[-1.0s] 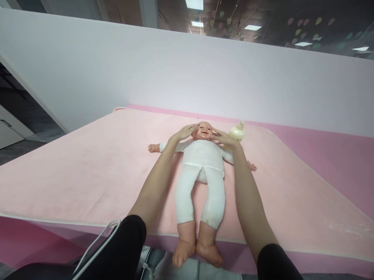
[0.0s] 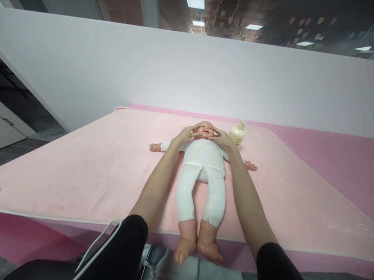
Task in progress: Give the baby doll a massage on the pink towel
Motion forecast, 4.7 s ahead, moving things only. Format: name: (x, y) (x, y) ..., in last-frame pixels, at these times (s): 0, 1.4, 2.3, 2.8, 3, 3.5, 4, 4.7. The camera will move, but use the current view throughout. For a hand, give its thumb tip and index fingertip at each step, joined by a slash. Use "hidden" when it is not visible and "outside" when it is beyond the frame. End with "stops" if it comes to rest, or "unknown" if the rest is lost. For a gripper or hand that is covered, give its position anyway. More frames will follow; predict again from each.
left hand: (203, 134)/(203, 124) (206, 134)/(202, 124) (201, 131)/(201, 124) (198, 134)/(197, 128) (189, 143)/(192, 138) (188, 148)/(189, 149) stops
right hand: (208, 137)/(211, 124) (206, 136)/(211, 124) (212, 133)/(212, 129) (214, 136)/(213, 133) (224, 145)/(221, 142) (223, 153)/(220, 152) stops

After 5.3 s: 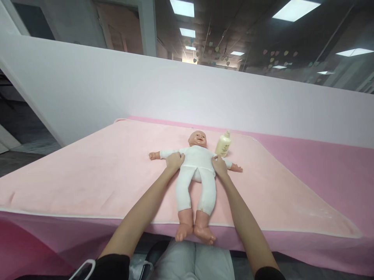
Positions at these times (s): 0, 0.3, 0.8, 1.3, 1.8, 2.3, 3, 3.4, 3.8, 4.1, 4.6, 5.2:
left hand: (182, 154)/(180, 158) (183, 154)/(180, 160) (183, 154)/(181, 160) (183, 154)/(181, 160) (183, 155)/(180, 160) (214, 130)/(222, 133) (209, 148)/(211, 152) (202, 160)/(205, 157) (183, 155)/(186, 153) (188, 150)/(187, 159) (197, 160)/(199, 153) (197, 160)/(199, 154)
right hand: (214, 158)/(213, 159) (214, 158)/(214, 158) (214, 158)/(214, 159) (214, 158)/(214, 158) (214, 158)/(213, 159) (234, 132)/(232, 122) (226, 136)/(220, 126) (202, 155)/(196, 152) (203, 157)/(197, 155) (199, 159)/(194, 160) (197, 158)/(194, 153) (206, 157)/(199, 156)

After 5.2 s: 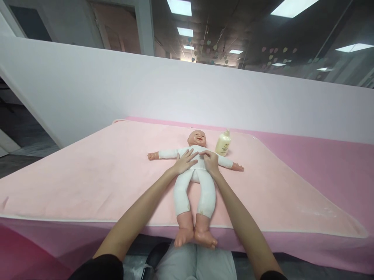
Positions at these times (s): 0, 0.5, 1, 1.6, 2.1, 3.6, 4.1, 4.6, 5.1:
left hand: (196, 160)/(198, 153) (191, 161)/(199, 160) (195, 159)/(197, 154) (192, 161)/(199, 159) (185, 155)/(188, 152) (164, 150)/(161, 155) (149, 145)/(153, 147) (161, 145)/(153, 149) (174, 149)/(159, 142)
right hand: (205, 156)/(199, 155) (200, 156)/(198, 151) (210, 153)/(207, 153) (204, 155)/(202, 150) (198, 160)/(194, 162) (234, 158)/(234, 160) (240, 159)/(239, 156) (234, 152)/(228, 153) (218, 153)/(233, 148)

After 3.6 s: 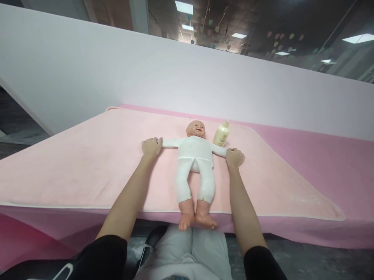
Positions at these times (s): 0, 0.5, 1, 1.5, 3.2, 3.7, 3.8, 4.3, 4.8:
left hand: (161, 139)/(158, 145) (145, 135)/(149, 137) (158, 134)/(149, 139) (171, 139)/(156, 132) (182, 146)/(189, 139) unknown
right hand: (231, 149)/(231, 151) (237, 151)/(236, 148) (231, 143)/(226, 144) (216, 144)/(231, 139) (208, 150)/(203, 142) (218, 147)/(223, 142) (224, 147)/(231, 148) (212, 145)/(217, 135) (207, 148)/(202, 140)

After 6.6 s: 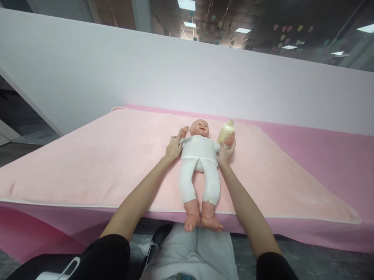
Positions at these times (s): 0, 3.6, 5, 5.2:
left hand: (182, 142)/(180, 129) (178, 138)/(166, 128) unknown

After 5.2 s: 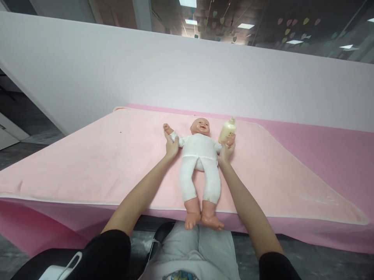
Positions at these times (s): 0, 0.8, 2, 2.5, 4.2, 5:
left hand: (177, 136)/(165, 127) (187, 144)/(193, 135) (182, 139)/(173, 127) (187, 144)/(193, 135) (175, 136)/(167, 131) (175, 135)/(168, 132)
right hand: (224, 142)/(232, 137) (213, 148)/(208, 136) (222, 142)/(230, 137) (213, 147)/(207, 137) (233, 142)/(234, 139) (230, 143)/(232, 136)

